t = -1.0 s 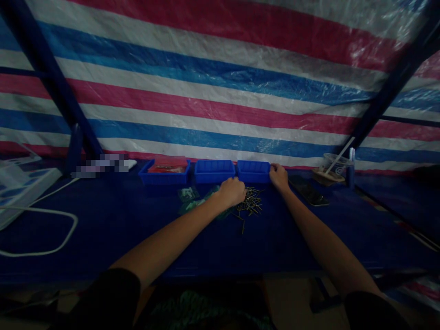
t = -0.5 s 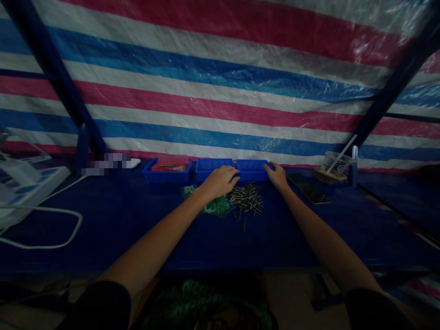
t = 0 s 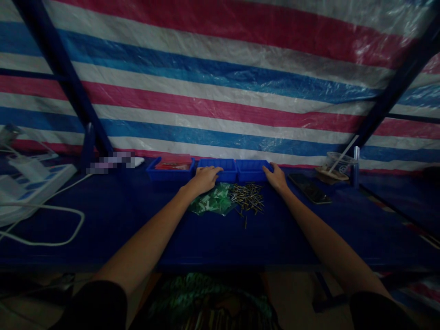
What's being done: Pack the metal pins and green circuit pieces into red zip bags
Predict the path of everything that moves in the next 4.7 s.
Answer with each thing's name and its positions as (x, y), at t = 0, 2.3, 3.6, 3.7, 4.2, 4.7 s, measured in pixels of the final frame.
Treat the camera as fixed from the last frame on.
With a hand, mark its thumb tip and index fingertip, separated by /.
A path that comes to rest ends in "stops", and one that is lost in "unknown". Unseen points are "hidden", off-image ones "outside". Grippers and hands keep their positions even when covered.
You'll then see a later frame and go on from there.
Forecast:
stack of red zip bags: (173, 164) hidden (226, 178) (226, 180) (221, 177) (222, 182)
right hand: (264, 166)/(270, 162) (237, 183)/(237, 181) (233, 190)/(234, 175) (232, 189)/(236, 172) (224, 208)/(229, 165) (224, 185)/(226, 174)

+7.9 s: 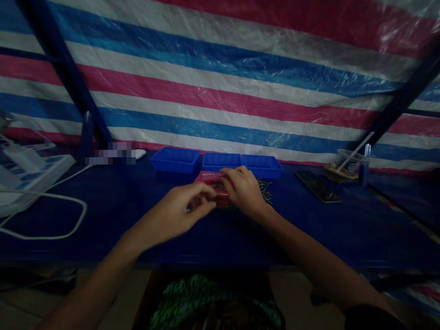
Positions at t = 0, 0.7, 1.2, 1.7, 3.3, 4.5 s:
red zip bag with parts: hidden (223, 175) (238, 172) (230, 169) (177, 148) (175, 159)
left hand: (213, 194)/(214, 189) (221, 158)/(220, 159) (226, 166)/(224, 155) (215, 153)/(217, 150) (175, 145)/(163, 137) (215, 186)/(219, 181)
right hand: (223, 179)/(219, 174) (233, 168)/(236, 161) (246, 159)/(247, 165) (244, 161)/(243, 164) (245, 163)/(252, 166) (232, 179)/(231, 186)

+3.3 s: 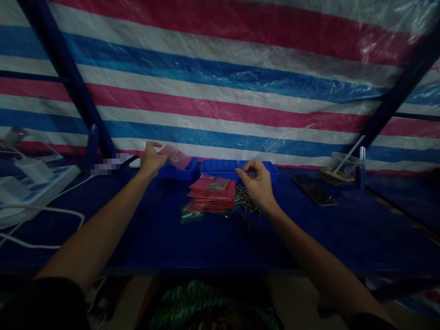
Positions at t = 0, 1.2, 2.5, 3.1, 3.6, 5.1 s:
red zip bag with parts: (175, 157) (171, 168) (171, 168) (171, 168) (171, 168) hidden
red zip bag with parts: (213, 185) (212, 188) (222, 167) (204, 171) (219, 168) (183, 166)
left hand: (173, 154)/(162, 146) (211, 192)/(215, 187) (211, 176)/(211, 158) (207, 172)/(208, 169) (202, 160)/(210, 171) (191, 167)/(184, 162)
right hand: (238, 169)/(245, 172) (226, 185)/(225, 192) (229, 173)/(230, 176) (230, 171)/(224, 174) (234, 177)/(233, 172) (217, 198)/(217, 182)

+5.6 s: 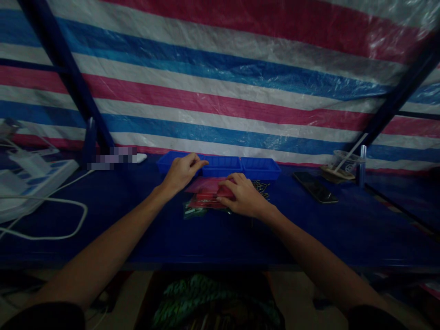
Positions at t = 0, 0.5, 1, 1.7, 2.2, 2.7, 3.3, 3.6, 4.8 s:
red zip bag with parts: (208, 185) (214, 186) (213, 184) (237, 160) (222, 179) (226, 166) (206, 157) (177, 147) (181, 162)
left hand: (208, 164)/(199, 170) (207, 194)/(211, 187) (199, 179)/(206, 179) (209, 163)/(207, 172) (209, 158)/(211, 180) (219, 177)/(228, 174) (206, 158)/(204, 154) (178, 148)/(176, 146) (217, 190)/(222, 185)
right hand: (219, 198)/(220, 185) (221, 196)/(223, 185) (220, 196)/(221, 181) (246, 163)/(243, 162) (241, 172)/(231, 169) (237, 167)/(229, 170) (239, 177)/(226, 169) (234, 178)/(226, 172) (228, 191)/(225, 185)

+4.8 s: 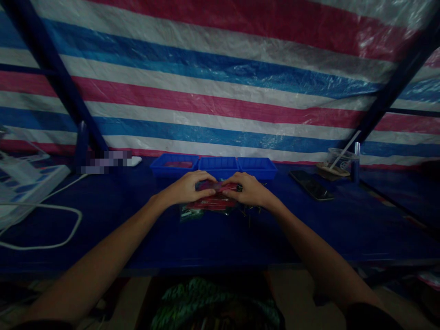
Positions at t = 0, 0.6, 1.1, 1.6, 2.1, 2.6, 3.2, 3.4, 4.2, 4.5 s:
red zip bag with parts: (217, 187) (217, 188) (221, 188) (216, 169) (234, 163) (227, 169) (222, 166) (221, 160) (171, 157) (176, 160)
left hand: (213, 192)/(218, 187) (212, 192)/(218, 192) (213, 194)/(215, 193) (204, 162)/(205, 165) (198, 159)/(197, 163) (211, 165)/(212, 178) (215, 181)/(224, 180) (218, 177)/(222, 175) (171, 154)/(175, 149) (178, 160)/(178, 156)
right hand: (224, 193)/(221, 186) (222, 193)/(220, 184) (226, 184)/(223, 182) (223, 175)/(221, 174) (230, 171)/(230, 172) (233, 173)/(229, 169) (231, 167)/(223, 174) (232, 173)/(225, 167) (230, 179)/(225, 178) (227, 182)/(227, 187)

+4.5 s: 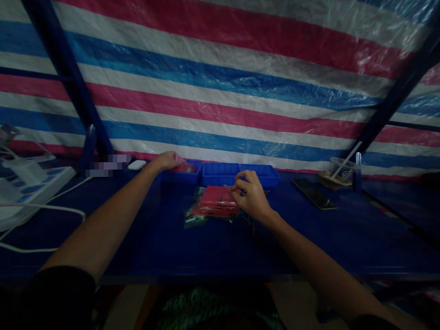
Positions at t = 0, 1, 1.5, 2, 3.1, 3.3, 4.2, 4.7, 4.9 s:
red zip bag with parts: (217, 194) (226, 177) (230, 170) (235, 169) (237, 176) (239, 177) (239, 179) (235, 169) (231, 187)
left hand: (183, 165)/(183, 161) (222, 165)/(228, 170) (224, 176)/(223, 175) (228, 178)/(227, 176) (228, 182)/(227, 182) (229, 182)/(229, 184) (229, 183)/(227, 184) (214, 168)/(218, 167) (219, 177)/(226, 173)
right hand: (232, 189)/(232, 193) (238, 181)/(236, 188) (242, 175)/(240, 174) (242, 175)/(246, 177) (247, 171)/(246, 174) (250, 170)/(248, 173) (252, 168)/(252, 172) (255, 162)/(245, 177) (241, 175)/(235, 180)

